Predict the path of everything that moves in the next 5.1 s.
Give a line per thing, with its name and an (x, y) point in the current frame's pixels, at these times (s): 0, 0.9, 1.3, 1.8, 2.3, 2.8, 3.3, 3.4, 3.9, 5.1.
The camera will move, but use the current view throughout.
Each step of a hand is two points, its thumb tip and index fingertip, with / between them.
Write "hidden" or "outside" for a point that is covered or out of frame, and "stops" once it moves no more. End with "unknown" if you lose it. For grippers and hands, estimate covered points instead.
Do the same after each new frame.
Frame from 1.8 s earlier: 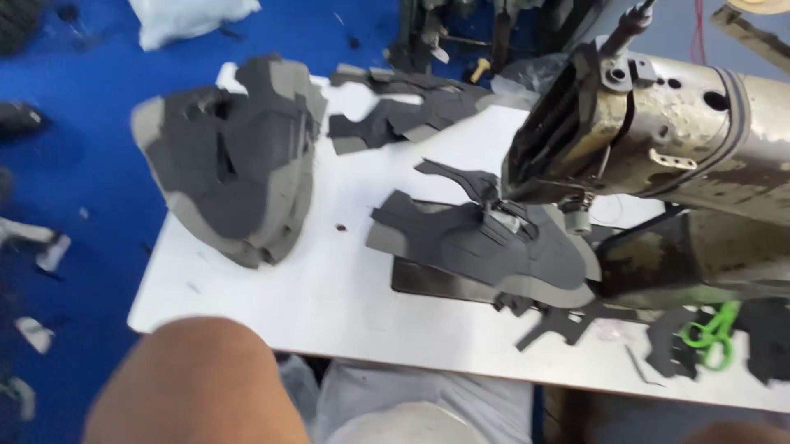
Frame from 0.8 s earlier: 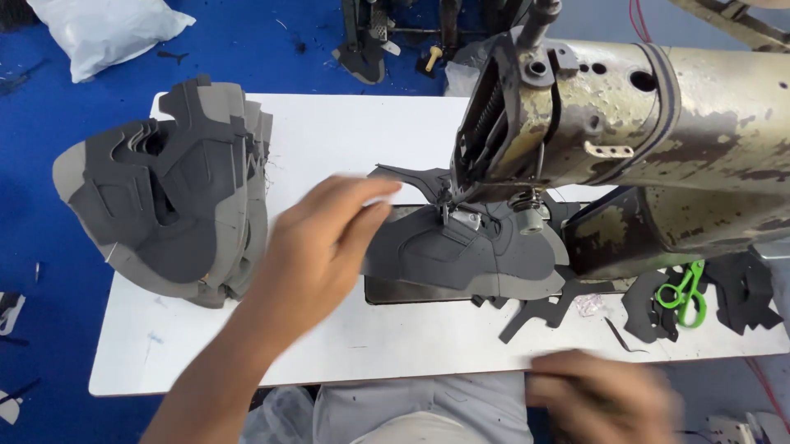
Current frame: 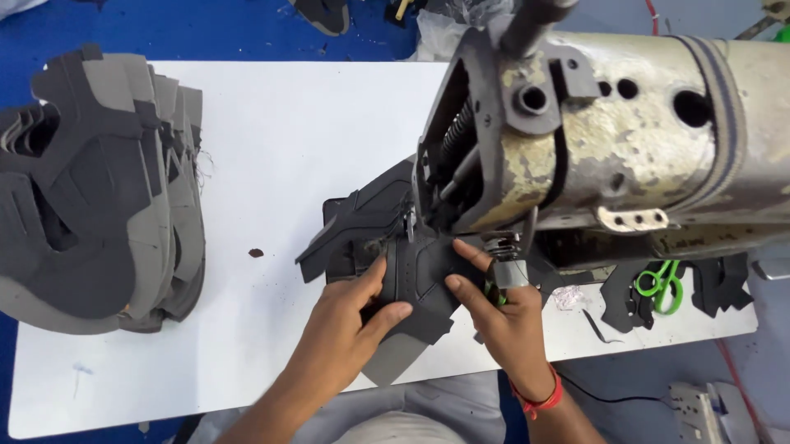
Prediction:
black and grey shoe upper: (413, 277) (406, 244) (395, 246) (387, 234) (377, 237) (385, 205) (379, 218) (379, 220) (360, 247) (360, 247)
green-handled thread snips: (496, 294) hidden hidden (484, 274) (484, 267) hidden hidden hidden hidden (472, 398)
left hand: (409, 308)/(388, 260) (407, 251)/(385, 199) (382, 233)/(414, 203) (403, 272)/(393, 260) (379, 257)/(390, 287) (382, 215)/(394, 243) (381, 235)/(390, 263) (382, 239)/(392, 270) (376, 379)/(369, 376) (238, 318)/(240, 305)
right hand: (452, 281)/(459, 246) (468, 241)/(477, 229) (452, 252)/(449, 254) (459, 258)/(455, 244) (458, 252)/(452, 240) (459, 251)/(455, 246) (500, 302)/(497, 291) (522, 270)/(522, 260) (519, 185)/(521, 176) (435, 398)/(432, 387)

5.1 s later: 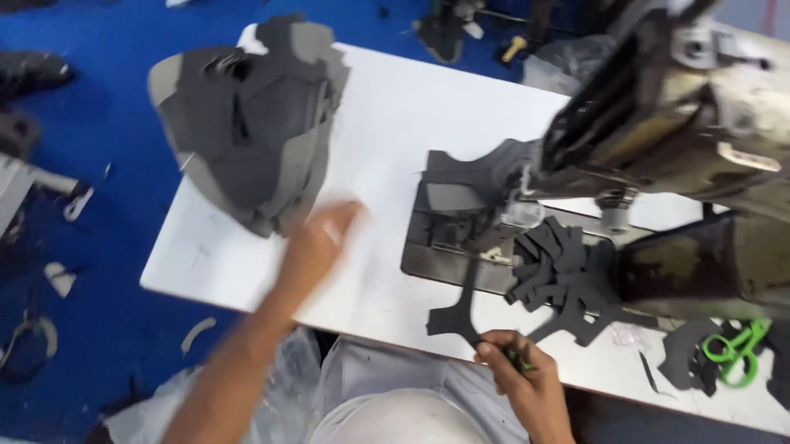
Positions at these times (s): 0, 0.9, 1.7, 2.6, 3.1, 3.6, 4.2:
black and grey shoe upper: (241, 123) (289, 266) (454, 300) (465, 303) (457, 305) (445, 306) (446, 307)
black Y-shaped overlay piece: (459, 314) hidden (605, 320) (468, 278) (458, 282) (427, 266) (423, 267)
green-handled thread snips: (517, 358) (434, 358) (671, 386) (515, 327) (523, 316) (532, 322) (585, 351)
left hand: (351, 218)/(352, 211) (231, 273)/(227, 241) (446, 289)/(445, 268) (463, 313)/(455, 282) (435, 300)/(440, 291) (433, 289)/(423, 268) (431, 286)/(421, 268)
right hand: (483, 349)/(480, 343) (418, 365)/(414, 361) (630, 354)/(642, 338) (487, 312)/(488, 296) (481, 311)/(494, 285) (507, 308)/(494, 297) (568, 329)/(543, 323)

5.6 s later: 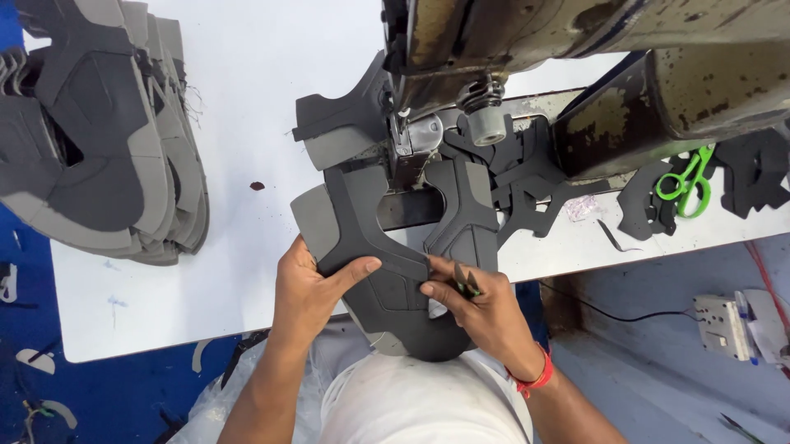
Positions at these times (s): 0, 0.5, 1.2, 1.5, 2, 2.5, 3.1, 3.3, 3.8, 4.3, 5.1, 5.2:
black and grey shoe upper: (401, 265) (398, 265) (400, 265) (400, 265) (401, 267) (412, 265) (440, 273) (441, 271) (435, 268) (434, 245) (430, 229) (429, 228)
black Y-shaped overlay piece: (362, 241) (360, 240) (363, 239) (359, 238) (359, 240) (379, 241) (407, 267) (405, 265) (408, 253) (415, 228) (412, 205) (411, 203)
green-handled thread snips: (467, 282) (466, 276) (465, 275) (530, 258) (500, 267) (484, 267) (519, 302) (518, 301) (514, 285) (518, 267) (511, 244) (509, 241)
left hand: (374, 260)/(355, 237) (374, 260)/(355, 237) (384, 266)/(376, 252) (380, 265)/(374, 250) (382, 267)/(373, 254) (403, 275)/(397, 257) (403, 258)/(395, 239) (402, 247)/(389, 240) (399, 225)/(388, 222) (404, 187)/(397, 180) (402, 146)/(398, 140) (403, 146)/(391, 128)
right hand: (427, 290)/(425, 257) (426, 282)/(423, 271) (426, 276)/(425, 274) (495, 252)/(480, 241) (466, 262)/(452, 251) (438, 277)/(440, 259) (467, 294)/(473, 281) (467, 295)/(472, 282) (466, 285)/(470, 275) (469, 267)/(471, 260) (463, 244)/(466, 240) (462, 241)/(465, 235)

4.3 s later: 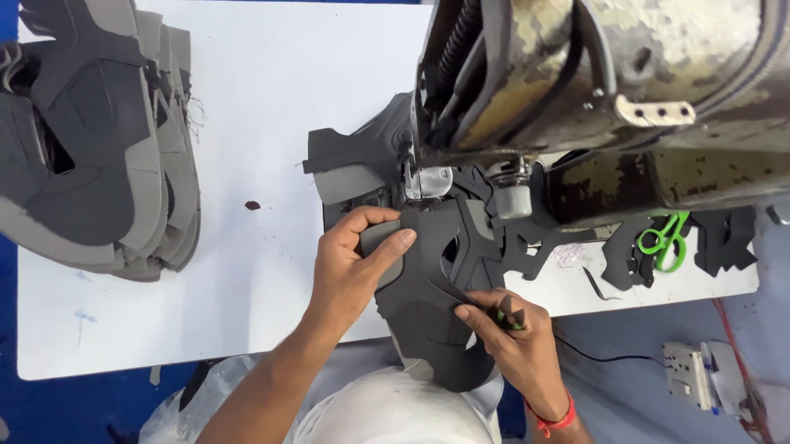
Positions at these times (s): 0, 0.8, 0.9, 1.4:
black and grey shoe upper: (432, 290) (429, 274) stops
black Y-shaped overlay piece: (413, 271) (413, 247) (412, 246) (419, 229)
green-handled thread snips: (510, 316) (505, 292) (503, 289) (507, 274)
left hand: (409, 234)/(402, 223) (411, 192)/(405, 184) (412, 193)/(400, 172) (399, 229)/(391, 191)
right hand: (462, 311)/(464, 304) (458, 288)/(460, 283) (457, 285)/(460, 278) (458, 271)/(461, 265)

